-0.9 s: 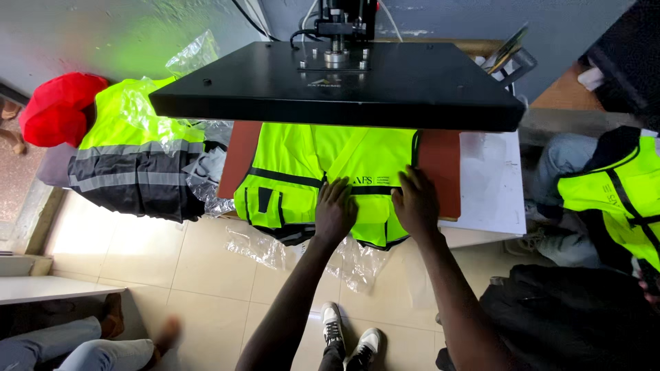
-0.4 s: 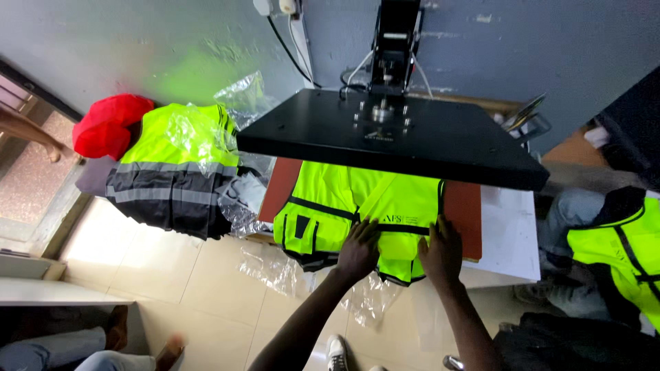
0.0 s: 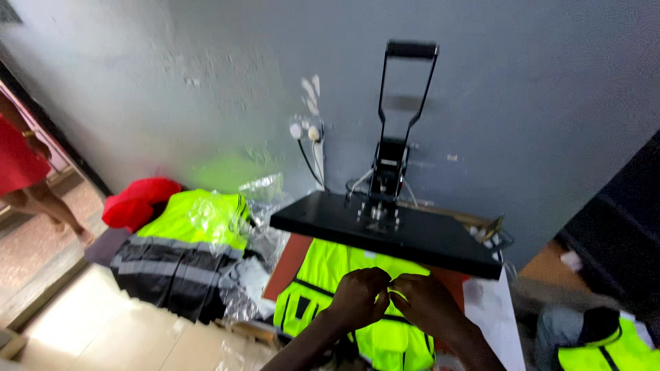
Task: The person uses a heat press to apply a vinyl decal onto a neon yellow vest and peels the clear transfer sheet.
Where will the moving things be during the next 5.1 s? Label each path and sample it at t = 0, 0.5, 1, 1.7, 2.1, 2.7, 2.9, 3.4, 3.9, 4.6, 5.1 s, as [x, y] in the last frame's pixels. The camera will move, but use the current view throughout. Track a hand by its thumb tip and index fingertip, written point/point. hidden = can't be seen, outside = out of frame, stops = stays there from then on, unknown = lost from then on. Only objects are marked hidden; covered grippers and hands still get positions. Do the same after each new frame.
black heat press lever handle: [411, 49] [411, 49] [410, 84] [364, 264] [360, 294] [358, 299] [359, 299] [357, 298] [358, 282] [368, 257] [370, 252]
left hand: [385, 292]/[386, 288] [391, 100]/[401, 65] [398, 99]/[399, 93] [343, 279]/[343, 276] [355, 298]/[351, 304] [353, 301]/[346, 307] [356, 299]/[348, 305] [358, 302]/[348, 305] [368, 270]/[352, 248] [364, 239]/[366, 250] [369, 245]/[367, 252]
right hand: [389, 295]/[392, 291] [409, 108]/[410, 59] [406, 110]/[413, 93] [359, 292]/[377, 290] [355, 316]/[365, 303] [360, 310]/[367, 312] [362, 308]/[369, 311] [357, 308]/[366, 308] [353, 279]/[354, 263] [371, 239]/[373, 263] [376, 238]/[379, 259]

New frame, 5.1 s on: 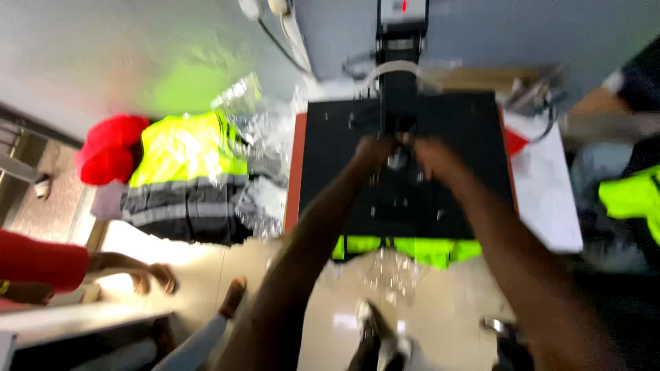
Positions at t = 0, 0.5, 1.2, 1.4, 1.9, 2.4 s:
black heat press lever handle: [398, 157] [400, 167] outside outside outside hidden
left hand: [393, 143]/[391, 152] [411, 118]/[422, 115] outside outside outside [388, 244]/[391, 242]
right hand: [402, 135]/[410, 159] [377, 169]/[418, 185] outside outside outside [401, 245]/[399, 244]

